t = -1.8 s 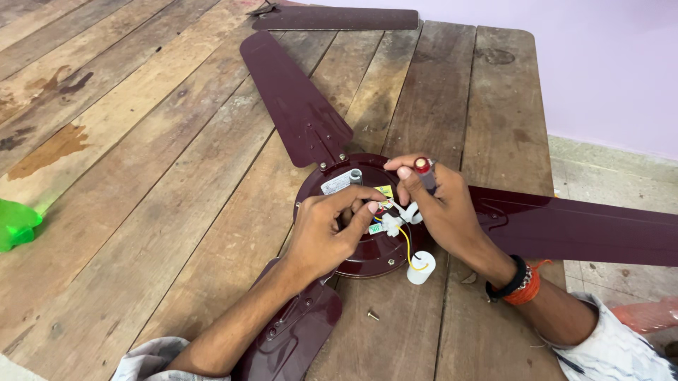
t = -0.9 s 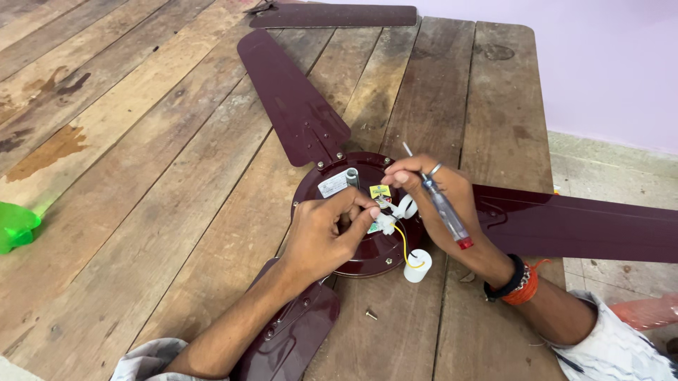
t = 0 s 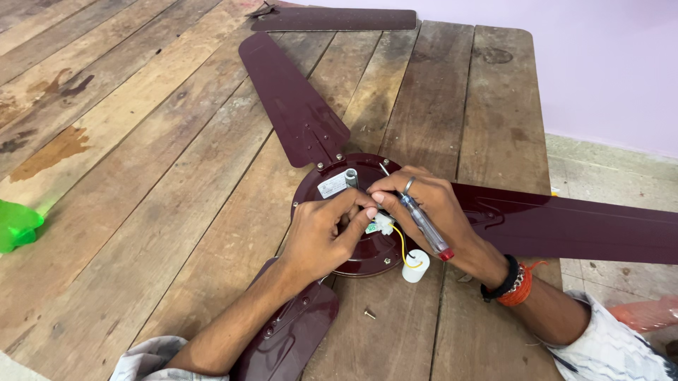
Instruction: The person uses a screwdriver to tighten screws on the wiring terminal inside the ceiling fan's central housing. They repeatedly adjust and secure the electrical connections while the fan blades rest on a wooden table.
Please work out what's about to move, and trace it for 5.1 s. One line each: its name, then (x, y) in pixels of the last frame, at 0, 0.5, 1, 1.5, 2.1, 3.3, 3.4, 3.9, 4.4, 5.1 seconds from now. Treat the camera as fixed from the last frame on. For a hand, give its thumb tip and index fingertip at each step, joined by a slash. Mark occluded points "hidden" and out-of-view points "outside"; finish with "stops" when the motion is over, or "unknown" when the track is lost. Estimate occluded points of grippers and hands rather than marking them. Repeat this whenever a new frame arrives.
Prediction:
clear tester screwdriver with red cap: (417, 215) (418, 214) (418, 214) (420, 219) (421, 220) (422, 221) (422, 223) (423, 220) (425, 218) (430, 211)
left hand: (371, 212)/(372, 207) (372, 212)/(372, 207) (373, 212)/(373, 208) (363, 211)/(358, 215) (365, 208)/(363, 211) (366, 206)/(360, 204) (366, 205)/(358, 205) (365, 204)/(355, 208) (368, 205)/(357, 211) (371, 200)/(359, 212)
right hand: (377, 197)/(374, 192) (377, 197)/(375, 191) (376, 198)/(374, 192) (372, 206)/(372, 196) (373, 215)/(374, 210) stops

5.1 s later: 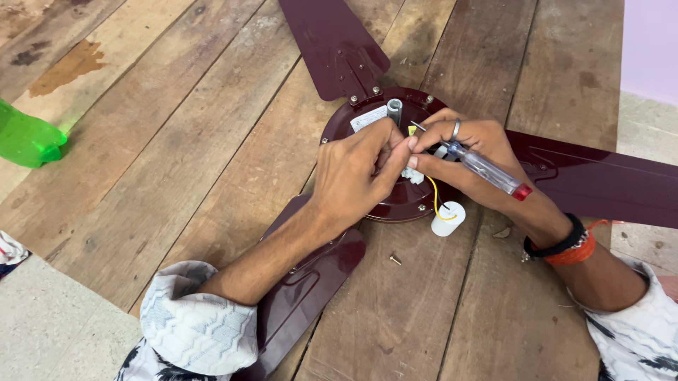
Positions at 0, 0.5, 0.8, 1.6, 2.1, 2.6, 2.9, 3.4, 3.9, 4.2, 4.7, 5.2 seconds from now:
clear tester screwdriver with red cap: (474, 161) (468, 167) (472, 162) (476, 162) (477, 163) (473, 167) (470, 167) (468, 171) (464, 173) (460, 180) (459, 185) (463, 187)
left hand: (410, 143)/(393, 155) (410, 132)/(395, 154) (414, 138)/(404, 138) (405, 149)/(407, 143) (405, 151)/(404, 144) (405, 162)/(399, 149) (403, 151)/(403, 144) (404, 145)/(407, 134) (404, 149)/(405, 138) (403, 151)/(402, 146) (401, 152)/(401, 143) (408, 151)/(402, 149)
right hand: (412, 163)/(407, 152) (410, 158)/(409, 146) (412, 153)/(412, 145) (416, 161)/(413, 150) (415, 161)/(413, 153) (409, 164)/(414, 159) (412, 156)/(417, 147) (412, 152)/(419, 143) (409, 156)/(416, 146) (412, 158)/(416, 150) stops

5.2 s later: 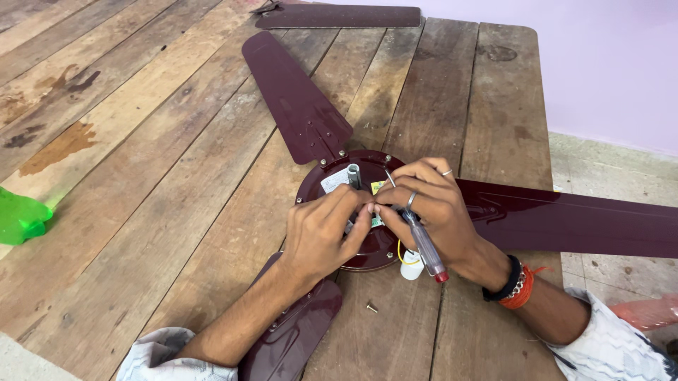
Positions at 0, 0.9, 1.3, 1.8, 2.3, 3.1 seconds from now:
clear tester screwdriver with red cap: (420, 233) (424, 221) (420, 227) (419, 231) (438, 208) (440, 208)
white cylindrical capacitor: (412, 266) (415, 262) (413, 264) (411, 265) (417, 259) (422, 255)
left hand: (369, 204)/(364, 204) (365, 199)/(366, 190) (365, 201)/(365, 199) (358, 203)/(356, 197) (368, 210)/(367, 201) (390, 220)/(370, 202)
right hand: (379, 211)/(380, 203) (379, 207)/(380, 198) (374, 211)/(380, 202) (372, 251)/(377, 208) (390, 207)/(382, 196) (391, 203)/(383, 194)

